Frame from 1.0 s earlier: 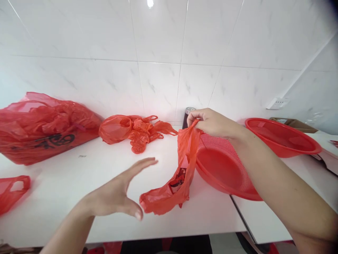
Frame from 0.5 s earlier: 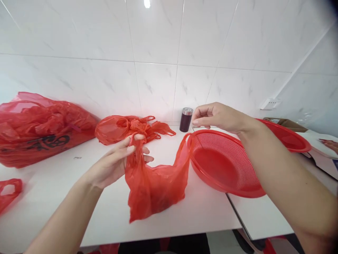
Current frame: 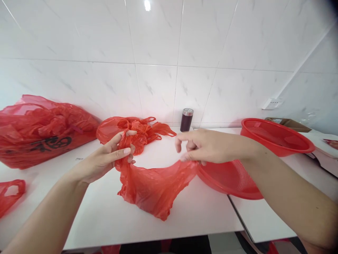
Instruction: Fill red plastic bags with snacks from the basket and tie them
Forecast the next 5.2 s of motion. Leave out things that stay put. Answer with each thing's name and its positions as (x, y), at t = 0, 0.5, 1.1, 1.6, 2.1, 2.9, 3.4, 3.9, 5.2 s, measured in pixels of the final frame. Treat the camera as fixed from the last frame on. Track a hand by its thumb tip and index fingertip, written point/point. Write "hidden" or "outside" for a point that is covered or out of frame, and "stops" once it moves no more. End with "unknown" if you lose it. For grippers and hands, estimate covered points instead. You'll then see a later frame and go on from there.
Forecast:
red plastic bag: (153, 187) (152, 185) (155, 174) (151, 174) (151, 179) (149, 176) (144, 176) (87, 178) (87, 178)
red plastic bag: (163, 129) (163, 129) (163, 129) (163, 129) (163, 129) (163, 129) (163, 129) (162, 127) (200, 175)
left hand: (132, 148)/(136, 133) (156, 139)/(155, 154) (146, 157)/(151, 158) (130, 166)/(133, 172) (138, 166)/(140, 169) (121, 171)/(123, 176) (135, 168)/(136, 168) (109, 176)/(107, 170) (179, 155)/(179, 157)
right hand: (183, 157)/(181, 155) (153, 142)/(151, 139) (157, 144)/(151, 144) (167, 155)/(173, 160) (161, 167)/(166, 166) (164, 166)/(170, 165) (171, 162)/(175, 158) (170, 140)/(168, 140) (198, 210)/(196, 210)

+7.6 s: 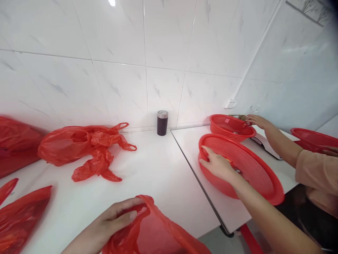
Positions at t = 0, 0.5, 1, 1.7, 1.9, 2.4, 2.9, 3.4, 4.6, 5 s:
red plastic bag: (156, 231) (172, 237) (168, 229) (175, 232) (168, 227) (169, 225) (167, 225) hidden (166, 227) (158, 223)
red perforated plastic basket: (239, 168) (191, 156) (193, 157) (193, 157) (193, 157) (193, 157) (193, 157) (193, 157) (193, 157) (201, 149)
handful of red and dark wrapped snacks: hidden hidden hidden (189, 174) (186, 154) (160, 222) (160, 222) (160, 222) (160, 222) (154, 228)
small handful of wrapped candies: hidden hidden hidden hidden hidden hidden (190, 165) (170, 159) (143, 207) (136, 218)
left hand: (137, 209)/(145, 201) (131, 214)/(140, 205) (127, 212)/(134, 204) (128, 212)/(133, 205) (124, 210)/(127, 196) (136, 205)/(140, 192) (132, 203)/(130, 218) unknown
right hand: (202, 160)/(203, 148) (183, 153)/(187, 141) (176, 156)/(177, 149) (193, 181)/(189, 176) (188, 164)/(184, 159) (166, 192)/(155, 182) (195, 176)/(191, 173) (176, 168)/(167, 162) (163, 200)/(149, 190) (193, 167)/(184, 162)

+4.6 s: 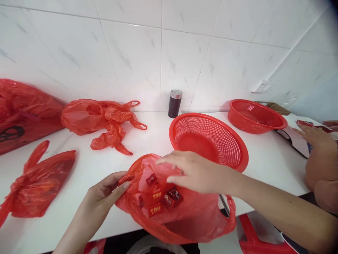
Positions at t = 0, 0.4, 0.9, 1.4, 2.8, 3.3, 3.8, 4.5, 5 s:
red plastic bag: (172, 201) (165, 196) (153, 202) hidden (92, 201) (138, 178) (141, 180) (144, 165) (148, 160)
red perforated plastic basket: (208, 142) (218, 134) (230, 128) stops
small handful of wrapped candies: (151, 181) (144, 188) hidden hidden hidden hidden hidden hidden hidden
left hand: (130, 181)/(133, 175) (121, 181)/(120, 176) unknown
right hand: (171, 177)/(158, 166) (205, 151)/(195, 145) unknown

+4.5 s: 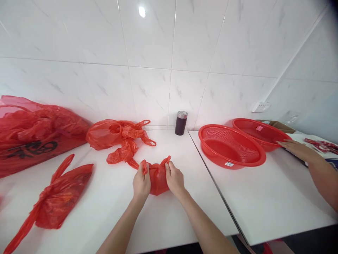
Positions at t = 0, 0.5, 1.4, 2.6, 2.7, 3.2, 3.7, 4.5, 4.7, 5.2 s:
red plastic bag: (158, 178) (160, 173) (163, 169) (148, 171) (118, 163) (28, 207) (42, 196) stops
red plastic bag: (123, 153) (123, 153) (123, 153) (123, 153) (123, 153) (123, 153) (141, 155) (171, 158) (166, 181) (157, 191)
left hand: (146, 166)/(150, 168) (146, 165)/(150, 160) (148, 167)/(152, 165) (144, 163)/(143, 166) (110, 155)/(108, 156) (76, 162)/(64, 159) (142, 159)/(143, 163) (149, 170)/(151, 170) (154, 176)/(154, 177) (139, 182)/(146, 170)
right hand: (169, 164)/(168, 169) (169, 166)/(172, 168) (177, 167)/(176, 167) (190, 157)/(192, 160) (188, 157)/(190, 160) (186, 157)/(188, 162) (174, 163)/(175, 161) (160, 177)/(154, 175) (165, 176)/(161, 170) (172, 175)/(166, 177)

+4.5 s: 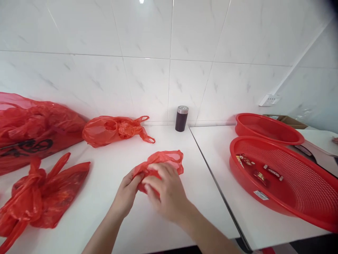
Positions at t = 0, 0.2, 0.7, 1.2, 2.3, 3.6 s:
red plastic bag: (161, 164) (157, 189) (149, 197) (160, 153) (181, 225) (185, 214)
red perforated plastic basket: (284, 180) (284, 180) (284, 180) (284, 180) (227, 160) (231, 161)
handful of red and gold wrapped snacks: (255, 168) (255, 168) (255, 168) (255, 168) (255, 168) (233, 151)
left hand: (144, 171)/(146, 171) (149, 177)/(149, 178) (134, 183)/(142, 169) (125, 163)/(124, 161) (139, 187)/(145, 185) (144, 192)/(146, 184)
right hand: (154, 181)/(148, 177) (162, 177)/(158, 170) (169, 176)/(163, 177) (199, 160)/(191, 147) (214, 148)/(217, 140) (224, 155)/(223, 152)

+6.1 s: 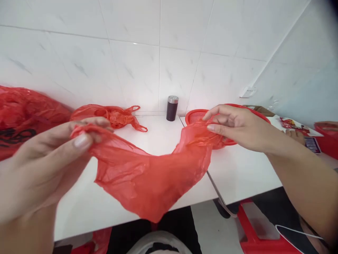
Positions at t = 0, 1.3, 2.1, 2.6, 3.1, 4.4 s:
red plastic bag: (156, 176) (148, 154) (148, 167) (150, 165) stops
right hand: (216, 118)/(213, 114) (156, 127)/(149, 121) (145, 152)/(144, 148) (170, 133)/(168, 142) (157, 152)/(159, 150) (164, 153)/(173, 156)

